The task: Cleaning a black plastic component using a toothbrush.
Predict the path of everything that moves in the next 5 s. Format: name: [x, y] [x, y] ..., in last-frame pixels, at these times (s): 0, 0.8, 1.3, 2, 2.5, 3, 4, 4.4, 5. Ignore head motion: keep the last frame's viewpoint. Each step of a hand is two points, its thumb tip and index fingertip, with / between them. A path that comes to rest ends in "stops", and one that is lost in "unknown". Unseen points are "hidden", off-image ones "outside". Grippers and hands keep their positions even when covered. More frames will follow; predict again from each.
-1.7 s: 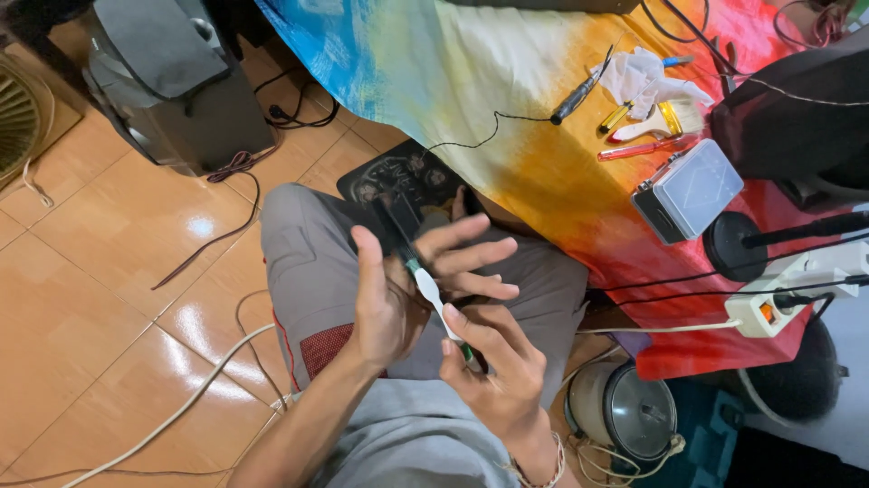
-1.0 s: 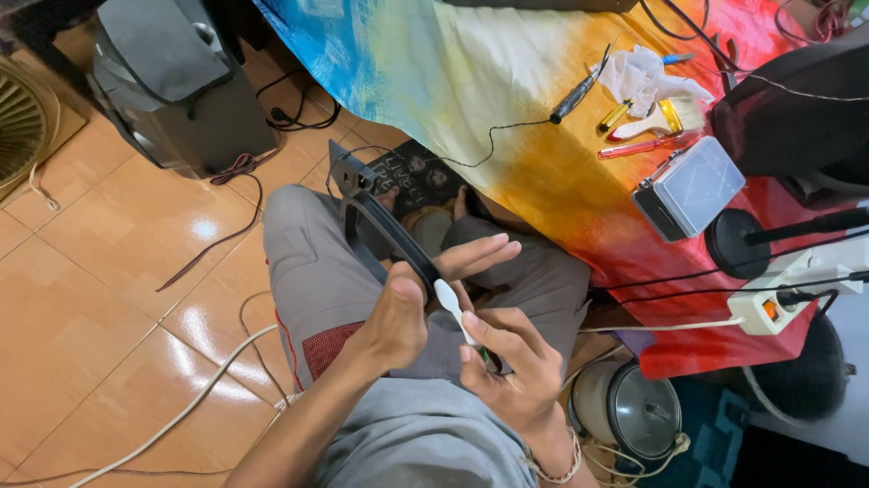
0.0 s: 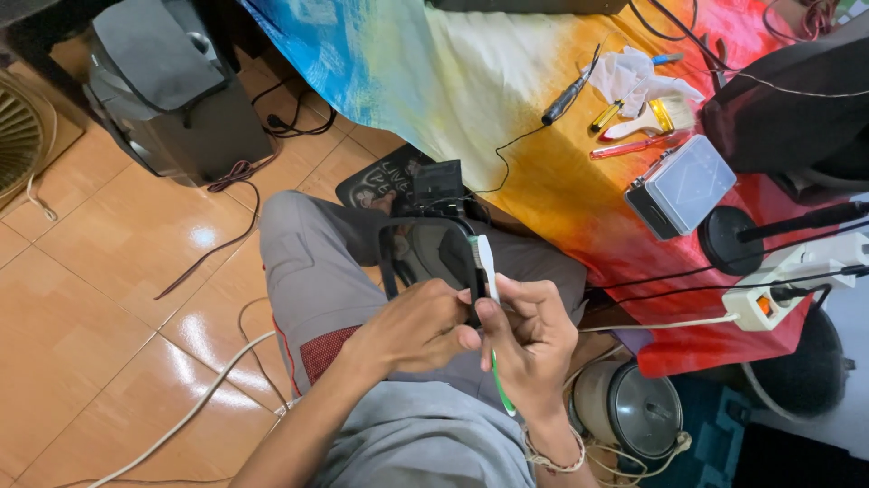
black plastic loop frame with hinged stand: [432, 241] [412, 243] [408, 250] [398, 251] [396, 247] [402, 247] [417, 236] [418, 228] [447, 237]
white and green toothbrush: [494, 319] [458, 329] [445, 327] [449, 332] [465, 339] [469, 332] [463, 319] [462, 322] [485, 292]
left hand: [480, 337]/[462, 347] [383, 223]/[447, 229] [376, 223]/[447, 205] [361, 220]/[416, 197] [359, 215]/[411, 186] [373, 217]/[424, 186] [410, 226]/[468, 202] [412, 253]/[485, 237] [478, 308]/[461, 312]
right hand: [484, 313]/[499, 290] [454, 344]/[460, 329] [435, 340]/[444, 324] [441, 348]/[449, 330] [458, 351]/[465, 334] [466, 345]/[470, 330] [458, 329]/[464, 315] [459, 334]/[464, 317] [480, 310]/[484, 290]

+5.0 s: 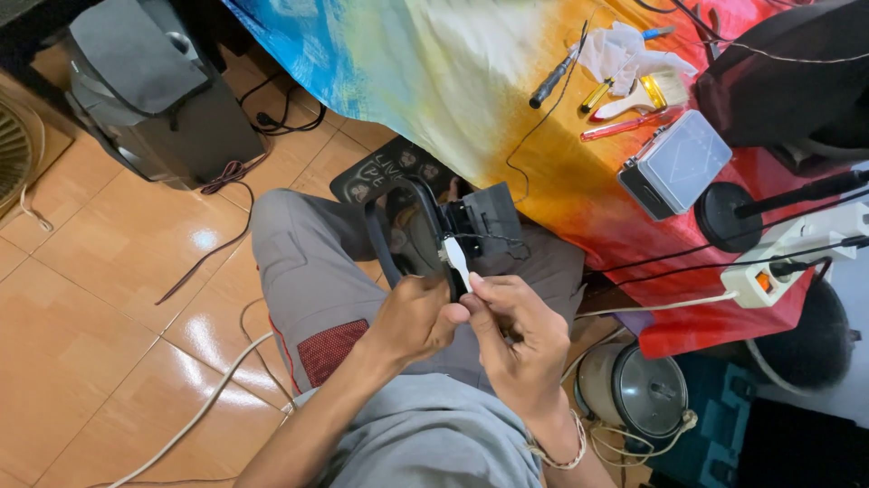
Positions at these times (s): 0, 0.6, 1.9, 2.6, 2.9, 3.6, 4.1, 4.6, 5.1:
black plastic loop frame with hinged stand: [432, 233] [452, 237] [453, 251] [457, 249] [455, 247] [451, 243] stops
white and green toothbrush: [470, 289] [486, 285] [557, 297] [477, 296] [478, 292] [462, 300] [470, 301] [495, 279] [505, 284]
left hand: [464, 305]/[450, 308] [469, 290]/[453, 303] [422, 232]/[429, 244] [419, 231]/[454, 199] [413, 231]/[453, 195] [408, 231]/[440, 189] [400, 228]/[431, 206] [423, 233]/[444, 192] [410, 226]/[441, 199]
right hand: [466, 307]/[469, 286] [479, 297]/[486, 280] [559, 281]/[547, 257] [473, 320]/[482, 282] [482, 321]/[485, 286] [471, 332]/[473, 306] [477, 331]/[477, 309] [506, 313]/[506, 290] [518, 320]/[513, 294]

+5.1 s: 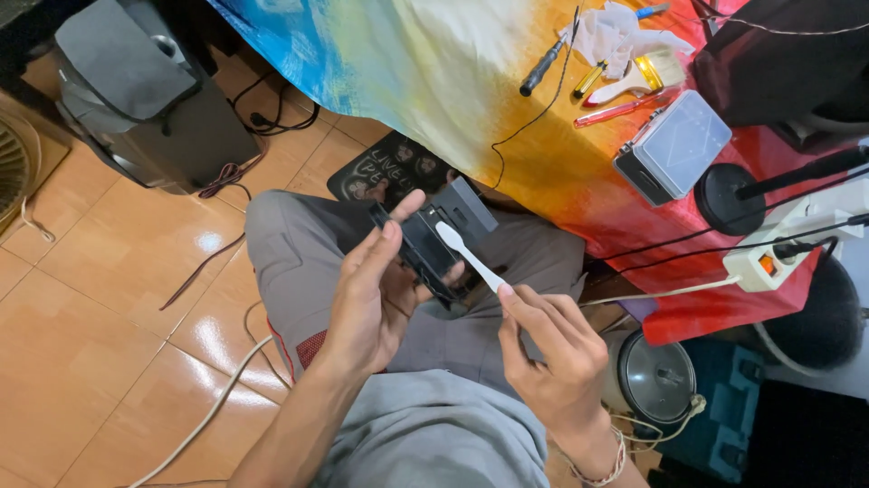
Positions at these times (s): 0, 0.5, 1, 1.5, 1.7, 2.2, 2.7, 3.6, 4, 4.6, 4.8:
black plastic loop frame with hinged stand: [430, 244] [430, 244] [424, 242] [423, 239] [421, 234] [432, 245] [419, 246] [411, 245] stops
white and green toothbrush: [493, 281] [497, 292] [493, 297] [500, 289] [498, 279] [538, 287] [526, 318] [467, 332] [477, 314] [526, 304] [500, 318]
left hand: [393, 226]/[426, 197] [398, 235]/[426, 203] [398, 238]/[419, 201] [395, 233]/[417, 199] [393, 229]/[412, 192] [381, 224]/[418, 185] [371, 248]/[403, 188] [351, 236]/[385, 176] [350, 233]/[383, 176] [353, 237]/[387, 183] [355, 240]/[392, 186]
right hand: [508, 316]/[501, 290] [511, 328]/[506, 297] [509, 337]/[505, 308] [514, 322]/[510, 300] [517, 313]/[505, 289] [541, 323]/[548, 289] [539, 341]/[542, 321] [478, 359]/[480, 340] [489, 335]/[488, 322] [526, 334]/[535, 308] [512, 347]/[514, 322]

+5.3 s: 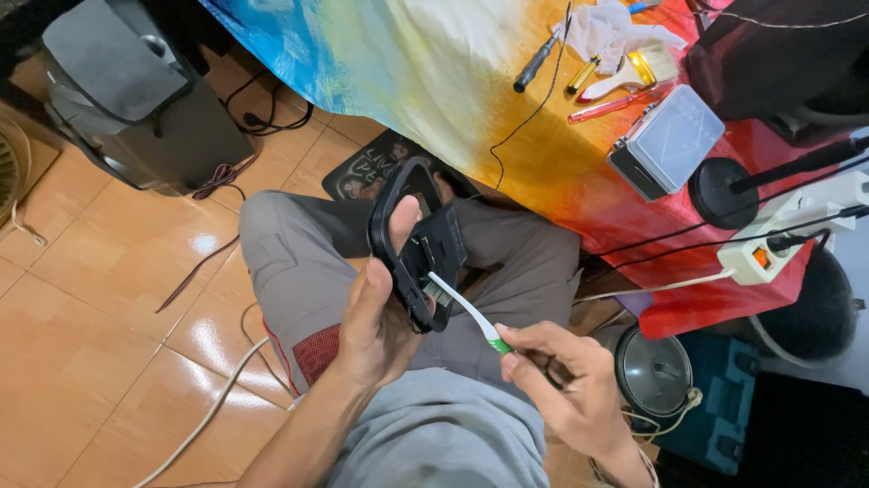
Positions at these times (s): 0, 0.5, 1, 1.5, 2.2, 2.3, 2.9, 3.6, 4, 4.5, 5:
black plastic loop frame with hinged stand: [417, 251] [412, 247] [404, 254] [401, 261] [333, 255] [312, 261] [227, 258] [227, 275] [250, 274] [249, 274] [268, 272]
white and green toothbrush: [492, 333] [499, 313] [502, 322] [493, 310] [399, 211] [368, 210] [379, 266] [392, 318] [412, 313] [416, 318] [433, 328]
left hand: [376, 262]/[418, 210] [377, 249]/[413, 197] [350, 251]/[386, 193] [321, 231]/[375, 174] [248, 235]/[345, 204] [222, 240]/[328, 208] [124, 264]/[221, 217] [127, 272]/[245, 213] [148, 271]/[293, 192] [138, 288]/[293, 177] [164, 280]/[314, 180]
right hand: [513, 366]/[497, 338] [516, 346]/[514, 322] [512, 356]/[515, 324] [493, 348]/[501, 305] [408, 250]/[382, 265] [380, 245]/[352, 271] [400, 287]/[358, 274] [402, 341]/[392, 308] [423, 337]/[413, 310] [428, 346]/[417, 319] [450, 343]/[447, 317]

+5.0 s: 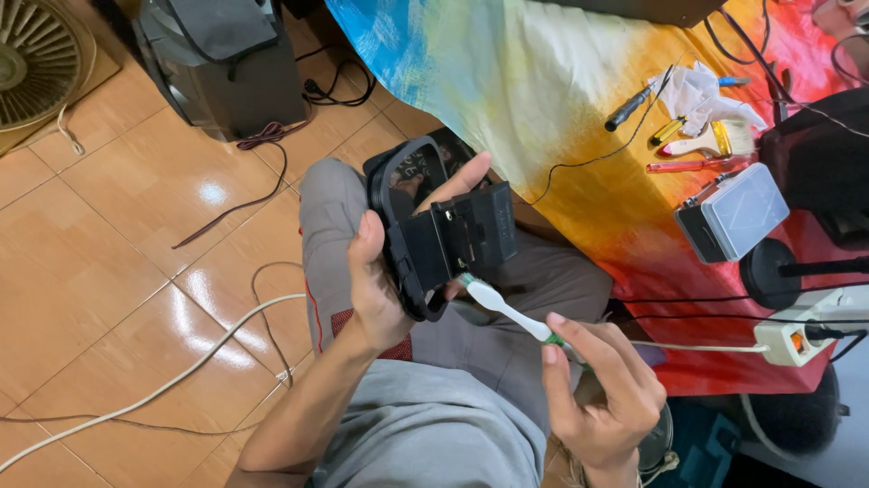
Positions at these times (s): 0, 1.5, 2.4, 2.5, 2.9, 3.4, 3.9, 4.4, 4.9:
black plastic loop frame with hinged stand: [432, 236] [460, 236] [446, 230] [444, 230] [452, 237] [456, 235] [475, 249] [488, 253] [494, 264]
white and green toothbrush: [536, 328] [501, 310] [487, 294] [485, 296] [484, 310] [484, 313] [511, 291] [544, 277] [592, 277]
left hand: [363, 218]/[480, 162] [399, 218]/[503, 177] [393, 220]/[485, 173] [395, 222]/[489, 173] [401, 222]/[482, 178] [401, 220]/[489, 182] [439, 217]/[523, 201] [447, 214]/[525, 207] [449, 200]/[544, 220]
right hand: [548, 346]/[557, 321] [503, 336]/[516, 314] [486, 321]/[499, 294] [484, 320]/[498, 294] [485, 333]/[496, 307] [485, 341]/[494, 316] [512, 319]/[523, 295] [535, 312]/[552, 286] [597, 299]/[608, 270]

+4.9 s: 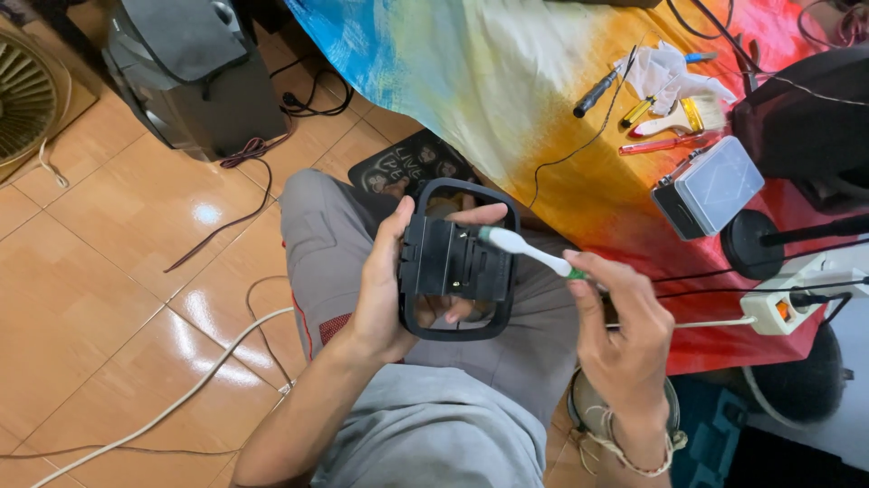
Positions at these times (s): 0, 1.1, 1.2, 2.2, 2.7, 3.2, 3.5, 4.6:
black plastic loop frame with hinged stand: [455, 260] [467, 266] [468, 269] [464, 270] [476, 272] stops
white and green toothbrush: [557, 264] [563, 259] [590, 266] [567, 268] [572, 265] [573, 269] stops
left hand: [402, 200]/[502, 212] [424, 207]/[504, 227] [436, 210]/[509, 229] [424, 209]/[508, 229] [439, 212]/[523, 233] stops
right hand: [564, 286]/[571, 256] [616, 304]/[579, 243] [614, 289]/[585, 243] [603, 310]/[572, 248] [633, 321]/[592, 262] [607, 298]/[591, 261] stops

